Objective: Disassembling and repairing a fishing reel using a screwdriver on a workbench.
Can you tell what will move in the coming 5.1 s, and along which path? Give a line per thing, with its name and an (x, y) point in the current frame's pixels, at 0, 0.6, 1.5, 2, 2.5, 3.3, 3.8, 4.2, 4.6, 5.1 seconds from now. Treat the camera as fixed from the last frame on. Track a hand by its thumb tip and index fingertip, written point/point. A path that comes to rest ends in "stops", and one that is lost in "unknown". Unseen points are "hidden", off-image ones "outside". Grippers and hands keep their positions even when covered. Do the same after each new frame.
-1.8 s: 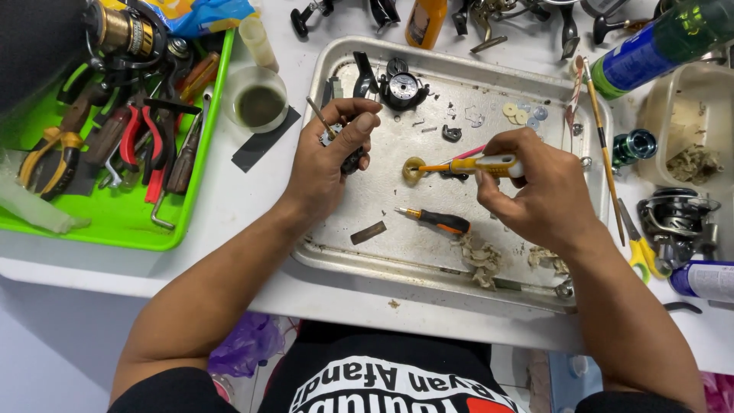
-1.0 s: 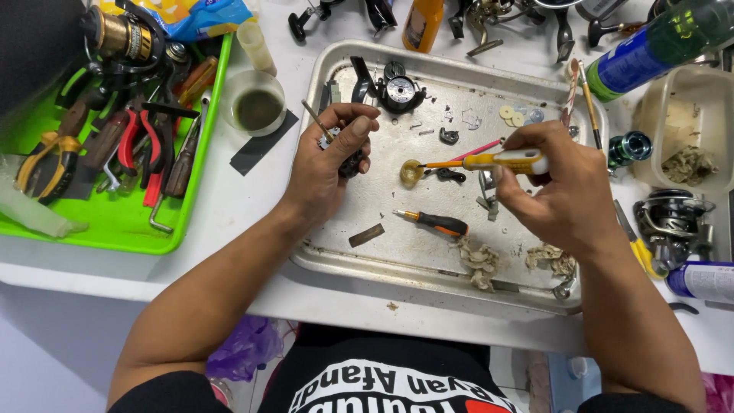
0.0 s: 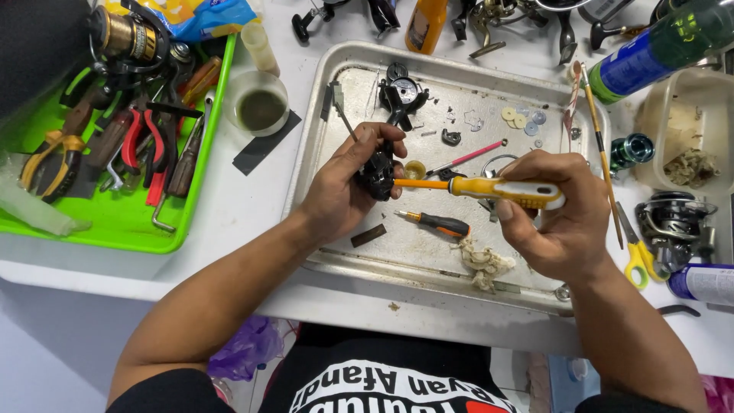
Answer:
black fishing reel body with shaft: (376, 170) (372, 168) (369, 164) (366, 164) (364, 160) (362, 160) (368, 164) (371, 167) (370, 154) (365, 163)
yellow-handled screwdriver: (482, 188) (474, 180) (463, 179) (461, 180) (457, 172) (452, 172) (455, 176) (445, 195) (445, 199) (464, 187)
left hand: (370, 132)/(399, 140) (372, 134)/(393, 141) (371, 131)/(383, 139) (365, 130)/(381, 137) (362, 125)/(379, 131) (361, 126)/(377, 133) (369, 133)/(381, 139) (378, 135)/(386, 141) (385, 148)/(393, 143) (349, 153)/(381, 127)
right hand: (503, 204)/(524, 174) (500, 195)/(511, 166) (501, 179)/(521, 187) (505, 176)/(504, 191) (498, 186)/(507, 162) (487, 178)/(492, 169) (494, 167)/(493, 188) (445, 201)/(448, 181) (447, 208)/(443, 191) (473, 194)/(464, 174)

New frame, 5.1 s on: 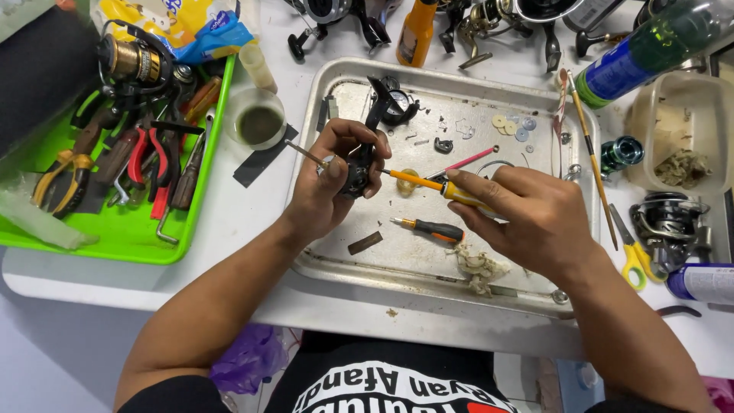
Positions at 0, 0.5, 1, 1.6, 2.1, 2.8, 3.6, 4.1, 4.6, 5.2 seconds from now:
yellow-handled screwdriver: (452, 192) (447, 196) (447, 197) (439, 196) (439, 196) (440, 203) (448, 202) (440, 212) (439, 212) (440, 218)
left hand: (338, 163)/(370, 138) (371, 189)/(367, 140) (373, 197)/(369, 145) (369, 189)/(365, 141) (360, 183)/(360, 131) (375, 196)/(374, 150) (374, 184)/(375, 142) (378, 196)/(382, 154) (377, 196)/(382, 153) (382, 198)/(395, 161)
right hand: (461, 198)/(451, 179) (454, 201)/(446, 182) (454, 206)/(445, 186) (461, 206)/(442, 193) (457, 204)/(443, 193) (447, 213)/(440, 192) (446, 214)/(443, 190) (445, 219)/(435, 200) (439, 219)/(432, 196) (438, 236)/(428, 214)

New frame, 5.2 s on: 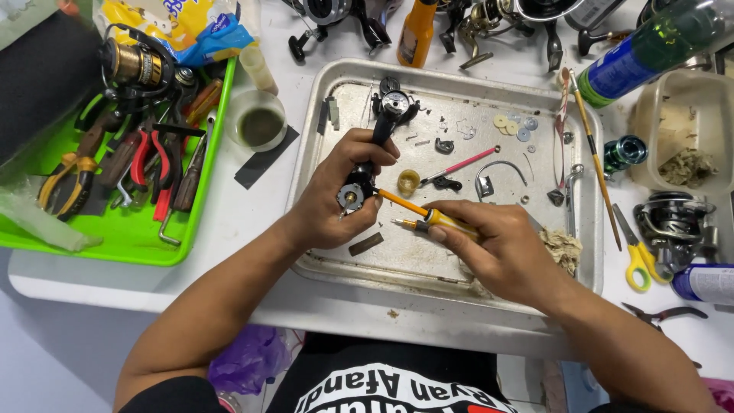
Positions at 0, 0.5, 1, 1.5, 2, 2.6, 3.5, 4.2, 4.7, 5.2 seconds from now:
black fishing reel body with shaft: (358, 186) (337, 149) (353, 161) (342, 144) (326, 148) (333, 154) (337, 160) (337, 160) (330, 153) (311, 143)
yellow-handled screwdriver: (438, 219) (462, 180) (458, 183) (466, 189) (446, 231) (449, 223) (438, 226) (428, 219) (463, 194) (386, 214)
left hand: (380, 199)/(392, 162) (309, 113)/(345, 107) (342, 144)/(357, 117) (341, 123)/(340, 109) (344, 125)/(340, 118) (335, 121)/(352, 127) (327, 120)/(358, 132) (332, 123)/(356, 131) (337, 127)/(348, 124) (314, 110)/(325, 111)
right hand: (437, 237)/(427, 215) (465, 196)/(459, 177) (456, 197)/(454, 178) (470, 208)/(464, 184) (453, 244)/(442, 228) (464, 240)/(453, 218) (442, 239)/(441, 221) (434, 231)/(428, 214) (474, 211)/(466, 184) (393, 216)/(382, 207)

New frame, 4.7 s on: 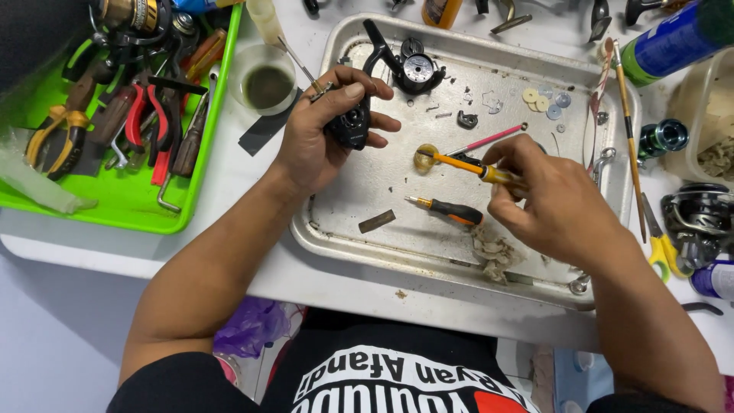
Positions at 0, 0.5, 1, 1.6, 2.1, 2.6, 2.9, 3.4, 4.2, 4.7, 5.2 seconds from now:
black fishing reel body with shaft: (349, 119) (328, 107) (336, 114) (355, 142) (349, 135) (343, 125) (340, 121) (311, 99) (281, 80) (298, 87) (347, 108)
yellow-handled screwdriver: (489, 173) (401, 189) (418, 192) (579, 191) (581, 214) (534, 220) (527, 249) (543, 228) (396, 214) (554, 126) (677, 115)
crumpled dirty tissue: (493, 252) (493, 252) (493, 252) (493, 252) (493, 252) (493, 252) (515, 266) (522, 238) (528, 235) stops
left hand: (359, 89)/(369, 87) (335, 67)/(345, 70) (319, 65)/(361, 79) (339, 92)/(381, 116) (334, 87)/(373, 107) (333, 75)/(364, 92) (329, 72)/(361, 90) (284, 51)/(329, 57) (249, 36)/(275, 48) (268, 35)/(310, 49) (332, 76)/(359, 86)
right hand: (499, 192)/(493, 162) (408, 192)/(397, 181) (425, 198)/(419, 181) (559, 205)/(568, 197) (571, 231)/(568, 211) (507, 242)/(511, 220) (527, 263)/(516, 250) (519, 241)/(519, 209) (398, 226)/(393, 210) (521, 130)/(516, 128) (641, 104)/(638, 109)

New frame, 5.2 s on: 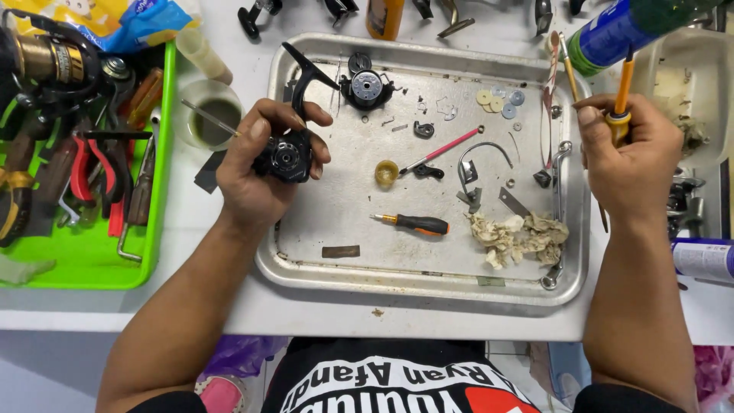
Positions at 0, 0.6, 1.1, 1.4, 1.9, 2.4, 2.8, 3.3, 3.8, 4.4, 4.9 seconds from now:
black fishing reel body with shaft: (287, 155) (296, 149) (296, 147) (291, 144) (288, 142) (288, 144) (287, 147) (288, 151) (294, 154) (334, 173) (334, 175)
yellow-handled screwdriver: (619, 115) (592, 110) (578, 106) (565, 101) (559, 95) (568, 93) (534, 105) (505, 102) (514, 110) (474, 184) (468, 189)
left hand: (265, 127)/(297, 130) (280, 127)/(305, 128) (279, 128)/(304, 129) (273, 123)/(301, 125) (272, 119)/(298, 124) (270, 119)/(297, 125) (270, 120)/(296, 126) (271, 120)/(301, 126) (286, 125)/(306, 128) (372, 182)/(378, 166) (374, 187)/(378, 178)
right hand: (585, 106)/(583, 110) (578, 119)/(586, 92) (565, 123)/(577, 90) (560, 118)/(566, 85) (561, 116)/(573, 90) (563, 115)/(590, 88) (536, 116)/(547, 98) (509, 112)/(518, 100) (525, 114)/(527, 103) (492, 190)/(485, 174) (489, 197)/(482, 181)

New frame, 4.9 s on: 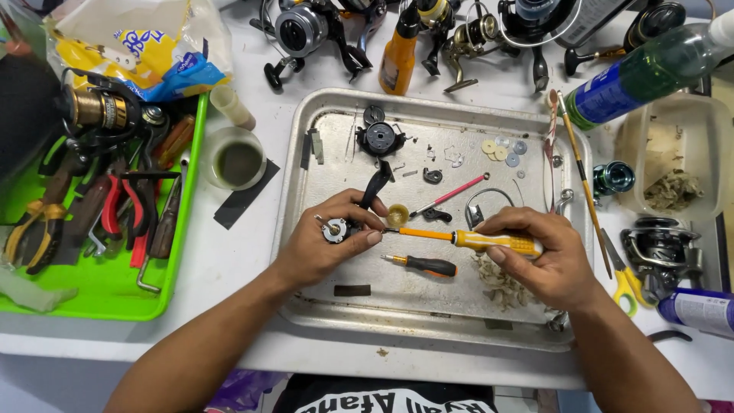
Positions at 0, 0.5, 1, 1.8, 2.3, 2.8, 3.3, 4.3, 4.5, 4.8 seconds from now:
black fishing reel body with shaft: (346, 225) (347, 234) (347, 235) (362, 247) (360, 242) (309, 196) (304, 194) (294, 191) (296, 192) (312, 204)
yellow-handled screwdriver: (470, 240) (477, 251) (525, 201) (413, 254) (413, 248) (464, 125) (473, 124) (415, 133) (433, 124) (467, 129)
black reel rotor: (380, 138) (380, 138) (380, 138) (380, 138) (380, 138) (380, 138) (380, 138) (380, 138) (386, 151) (420, 172)
left hand: (383, 238)/(387, 228) (380, 248)/(385, 243) (381, 251)/(384, 246) (395, 256)/(394, 247) (392, 249)/(387, 245) (317, 167)/(326, 178) (310, 164)/(315, 182) (294, 162)/(304, 169) (298, 166)/(306, 170) (347, 207)/(349, 195)
right hand: (489, 249)/(484, 233) (500, 259)/(490, 242) (537, 230)/(524, 180) (408, 267)/(404, 245) (409, 257)/(400, 242) (464, 138)/(467, 129) (463, 144)/(464, 141) (401, 155)/(401, 130) (412, 144)/(410, 131) (448, 154)/(436, 148)

